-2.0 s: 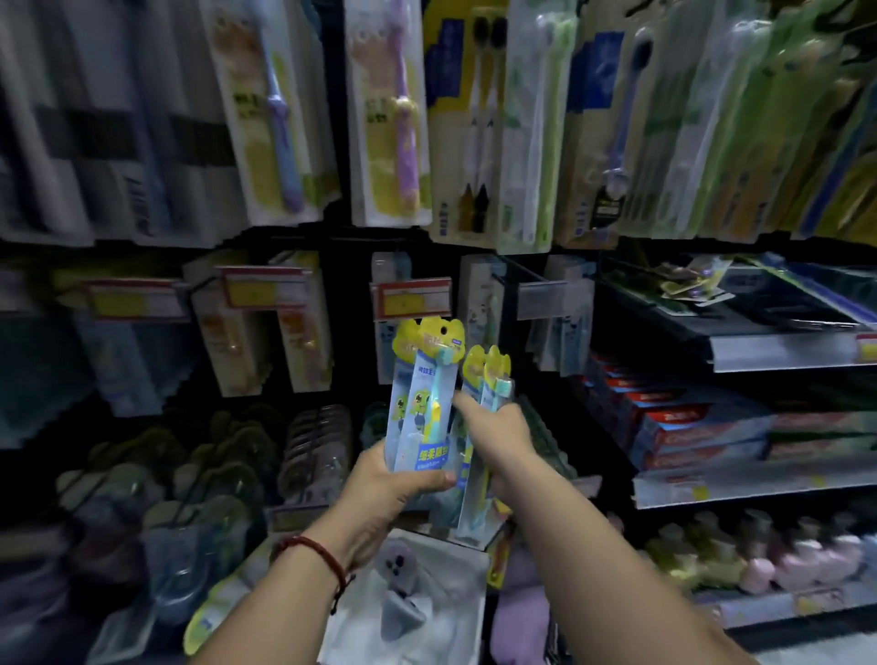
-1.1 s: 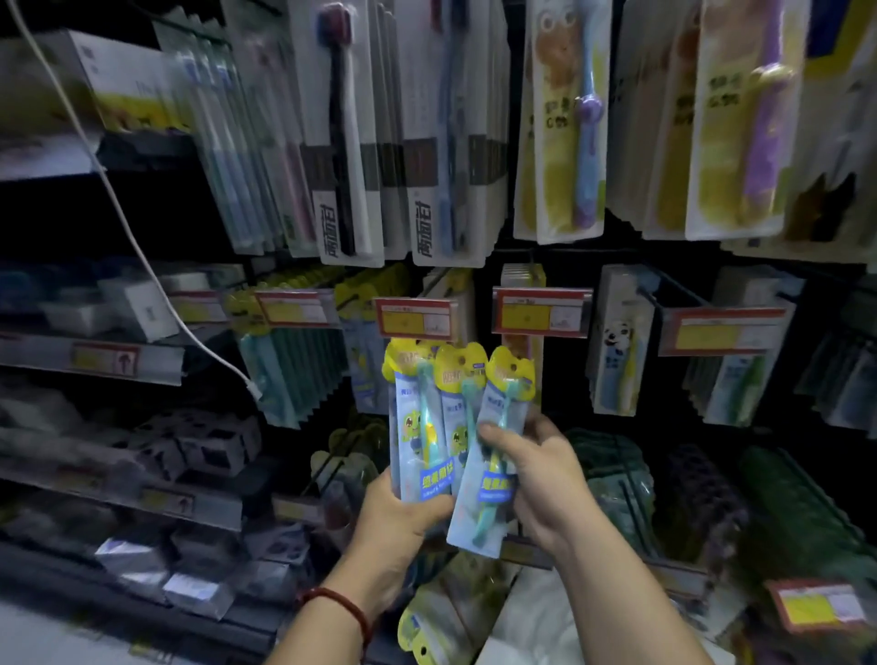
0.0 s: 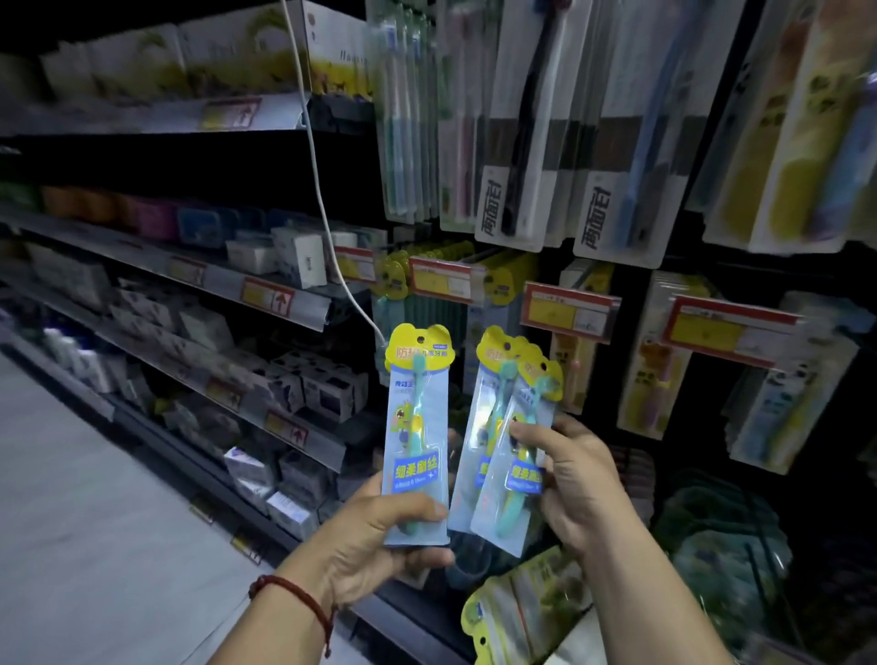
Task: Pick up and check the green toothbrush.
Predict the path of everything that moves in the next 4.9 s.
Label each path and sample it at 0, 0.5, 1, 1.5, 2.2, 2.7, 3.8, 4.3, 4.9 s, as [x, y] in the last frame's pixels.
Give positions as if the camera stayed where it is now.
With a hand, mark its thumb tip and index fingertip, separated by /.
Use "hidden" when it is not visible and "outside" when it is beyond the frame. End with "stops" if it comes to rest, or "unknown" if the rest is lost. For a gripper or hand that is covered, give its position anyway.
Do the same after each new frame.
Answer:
green toothbrush pack: [417, 435] [424, 425] [395, 418] [382, 401] [401, 415] [379, 398] [365, 410] [381, 418] [381, 423]
green toothbrush pack: [518, 452] [488, 452] [458, 429] [457, 372] [481, 351] [471, 335] hidden hidden hidden
green toothbrush pack: [485, 425] [462, 403] [430, 391] [417, 393] [435, 400] [422, 391] [477, 363] [466, 345] hidden
green toothbrush pack: hidden hidden hidden hidden hidden hidden [390, 374] [410, 385] [437, 401]
left hand: [453, 535]/[458, 486] [466, 521]/[484, 481] [440, 492]/[448, 464] [417, 465]/[431, 439] [430, 481]/[442, 456] [431, 457]/[437, 429] [412, 465]/[405, 438] [423, 487]/[408, 461] [436, 495]/[412, 451]
right hand: [507, 432]/[511, 413] [482, 435]/[477, 424] [457, 425]/[451, 396] [449, 361]/[466, 327] [467, 333]/[507, 318] [462, 378]/[470, 378] [472, 384]/[484, 381] [453, 390]/[479, 386] [437, 426]/[439, 421]

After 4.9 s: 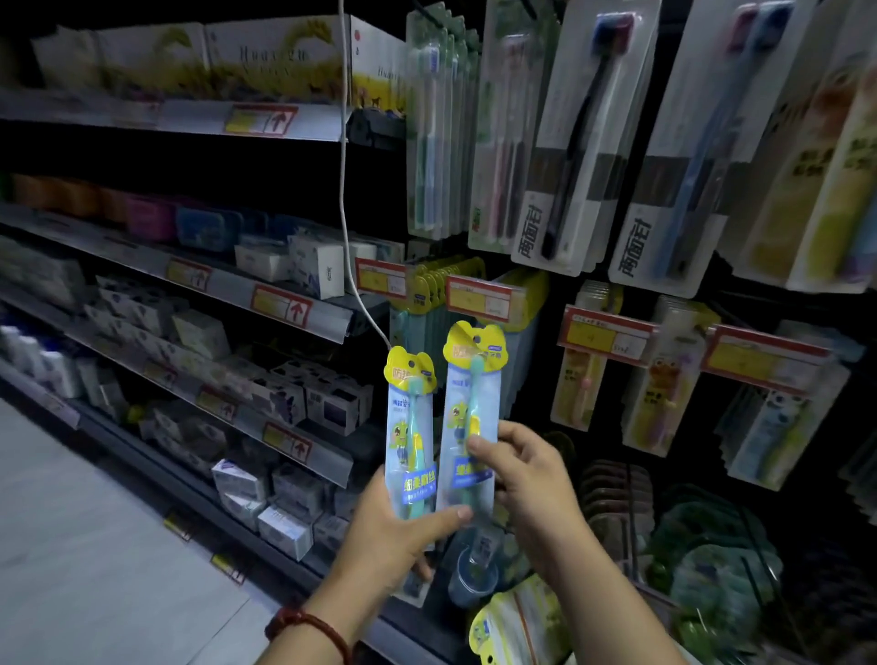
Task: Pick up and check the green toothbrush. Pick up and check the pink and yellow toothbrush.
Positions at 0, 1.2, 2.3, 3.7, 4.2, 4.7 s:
green toothbrush pack: [410, 439] [428, 426] [466, 397] [484, 382] stops
green toothbrush pack: [470, 418] [486, 366] hidden hidden hidden hidden
left hand: [470, 513]/[442, 468] [437, 469]/[448, 455] [446, 463]/[443, 442] [443, 492]/[427, 449] [641, 491]/[607, 372] outside
right hand: [470, 443]/[470, 438] [486, 402]/[495, 404] [460, 422]/[469, 408] [485, 460]/[504, 414] [706, 457]/[706, 343] outside

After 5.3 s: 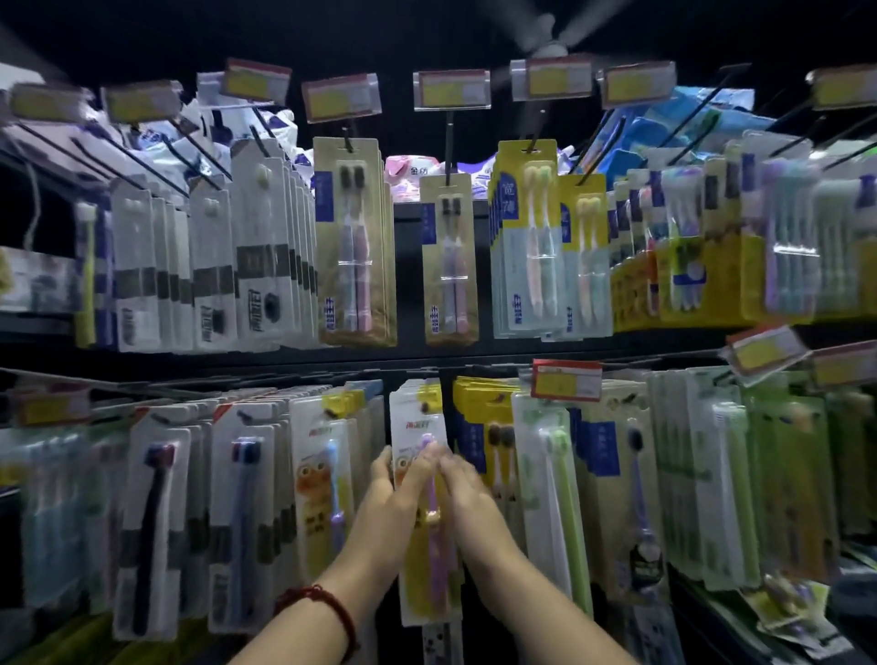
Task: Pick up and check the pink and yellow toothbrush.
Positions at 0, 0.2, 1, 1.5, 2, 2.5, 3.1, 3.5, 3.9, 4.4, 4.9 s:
purple and yellow toothbrush pack: [426, 505] [424, 505] [433, 520] [409, 540] [384, 583] outside outside outside outside outside outside
left hand: [444, 439]/[408, 438] [436, 432]/[398, 435] [438, 421]/[452, 446] [407, 432]/[447, 454] [379, 465]/[412, 475] outside outside outside outside outside outside
right hand: [438, 445]/[449, 445] [434, 431]/[446, 436] [427, 418]/[399, 449] [399, 421]/[370, 453] [367, 462]/[336, 491] outside outside outside outside outside outside

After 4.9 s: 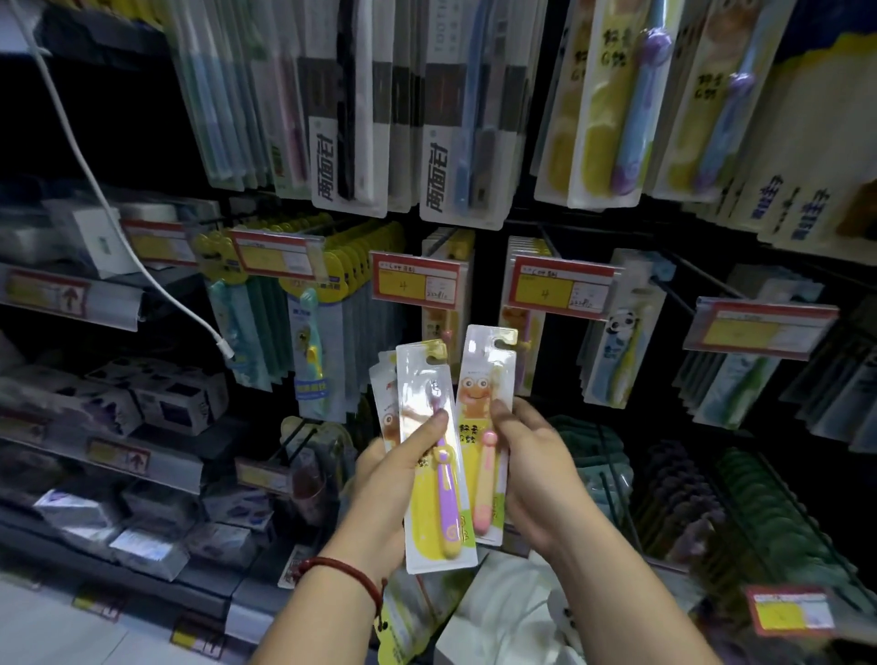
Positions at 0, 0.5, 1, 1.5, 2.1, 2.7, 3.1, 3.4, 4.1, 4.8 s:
purple and yellow toothbrush pack: [436, 457] [426, 445] [420, 446] [417, 439] [421, 433] [418, 429] [415, 430] [415, 432] [400, 434] [403, 434]
pink toothbrush pack: [484, 432] [497, 418] [480, 420] [474, 410] [508, 342] [517, 333] stops
pink toothbrush pack: hidden hidden hidden hidden [448, 444] [440, 432] [446, 439] [458, 408] [456, 351] [442, 328]
pink toothbrush pack: hidden hidden hidden hidden hidden hidden hidden hidden [430, 426] [429, 402]
left hand: [457, 414]/[441, 428] [439, 412]/[431, 415] [444, 419]/[440, 426] [434, 405]/[432, 416] [441, 398]/[435, 405] [440, 399]/[433, 406] [431, 398]/[426, 405] [426, 395]/[423, 398] [419, 400]/[416, 405] [414, 397]/[421, 398]
right hand: [490, 407]/[475, 395] [484, 453]/[479, 428] [471, 453]/[464, 430] [472, 435]/[473, 410] [509, 371]/[519, 340] [511, 394]/[545, 368] [457, 430]/[450, 438] [485, 434]/[477, 430] [487, 365]/[478, 365] [454, 404]/[439, 408]

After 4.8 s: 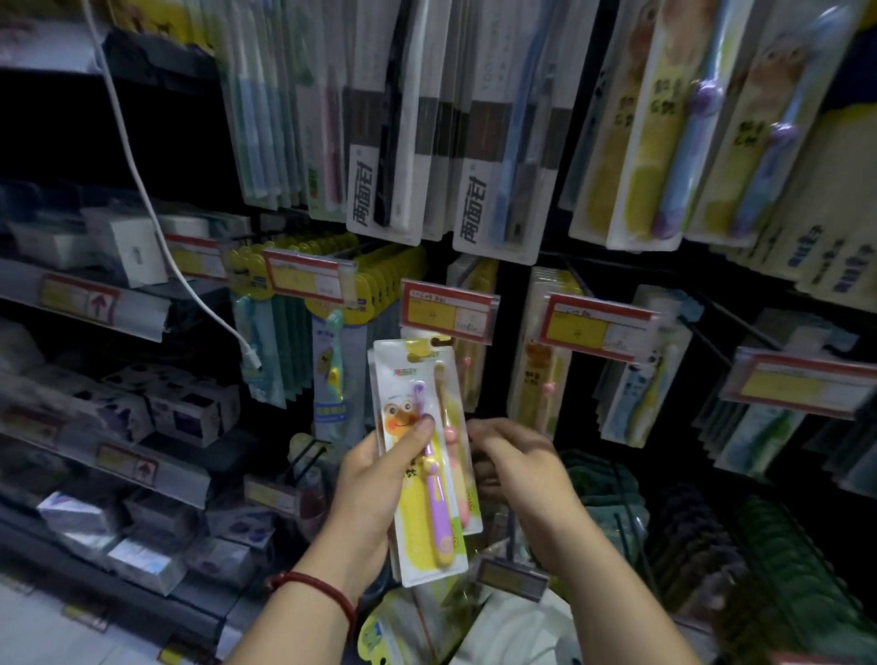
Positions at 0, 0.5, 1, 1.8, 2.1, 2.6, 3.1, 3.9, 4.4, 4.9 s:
purple and yellow toothbrush pack: [419, 463] [436, 461] [422, 455] [425, 455] [430, 458] [444, 465] [421, 459] [410, 461] [410, 469] [442, 475]
pink toothbrush pack: [456, 439] [476, 441] [534, 381] [541, 373] stops
pink toothbrush pack: hidden hidden hidden hidden hidden [470, 412] [475, 446] [469, 385] [479, 369] [479, 369]
pink and blue toothbrush pack: hidden hidden hidden hidden hidden hidden hidden [443, 474] [444, 481] [484, 440]
left hand: [434, 426]/[439, 427] [445, 422]/[450, 428] [431, 419]/[436, 423] [426, 413]/[436, 422] [433, 420]/[448, 427] [439, 415]/[462, 432] [424, 421]/[444, 425] [412, 423]/[429, 433] [417, 425]/[438, 438] [448, 431]/[472, 436]
right hand: [472, 435]/[457, 438] [467, 443]/[460, 448] [546, 391]/[534, 396] [499, 430]/[497, 439] [458, 453]/[459, 455] [450, 459]/[462, 457] [478, 443]/[485, 434] [481, 374]/[495, 371] [442, 444]/[441, 442] [493, 453]/[487, 435]

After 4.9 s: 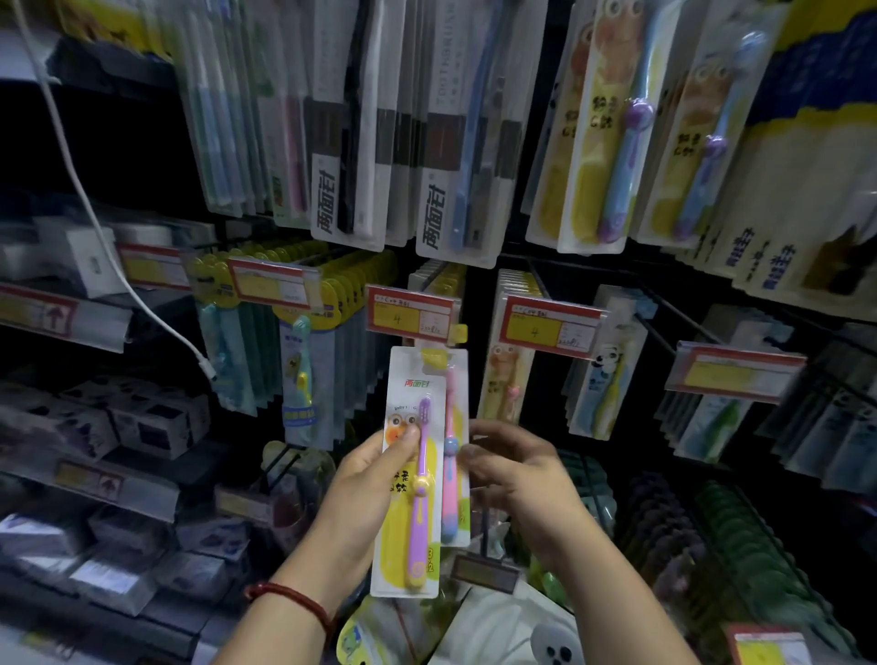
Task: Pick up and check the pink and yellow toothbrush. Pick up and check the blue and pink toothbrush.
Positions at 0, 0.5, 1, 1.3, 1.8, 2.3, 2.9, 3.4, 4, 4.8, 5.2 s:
purple and yellow toothbrush pack: [410, 473] [413, 467] [408, 459] [400, 450] [422, 402] [419, 381] [435, 366] [435, 366] hidden hidden hidden
pink and blue toothbrush pack: [454, 439] [507, 388] [510, 379] stops
blue and purple toothbrush pack: [615, 112] [615, 112] [615, 112] [615, 112] [615, 112] [615, 112] [615, 112] [615, 112] [615, 112] [612, 96] [633, 74]
left hand: [417, 431]/[441, 435] [417, 428]/[432, 435] [416, 423]/[427, 433] [401, 418]/[415, 425] [388, 425]/[401, 414] [380, 431]/[387, 412] [399, 486]/[392, 444] [503, 455]/[489, 372] [677, 112]/[603, 123] [679, 3]/[657, 70] outside/[696, 37]
right hand: [463, 451]/[457, 433] [529, 404]/[524, 396] [496, 441]/[495, 447] [421, 473]/[423, 472] [448, 417]/[445, 420] [449, 391]/[443, 393] [454, 449]/[466, 400] [566, 451]/[570, 359] [784, 120]/[764, 118] outside/[638, 65] outside/[656, 49]

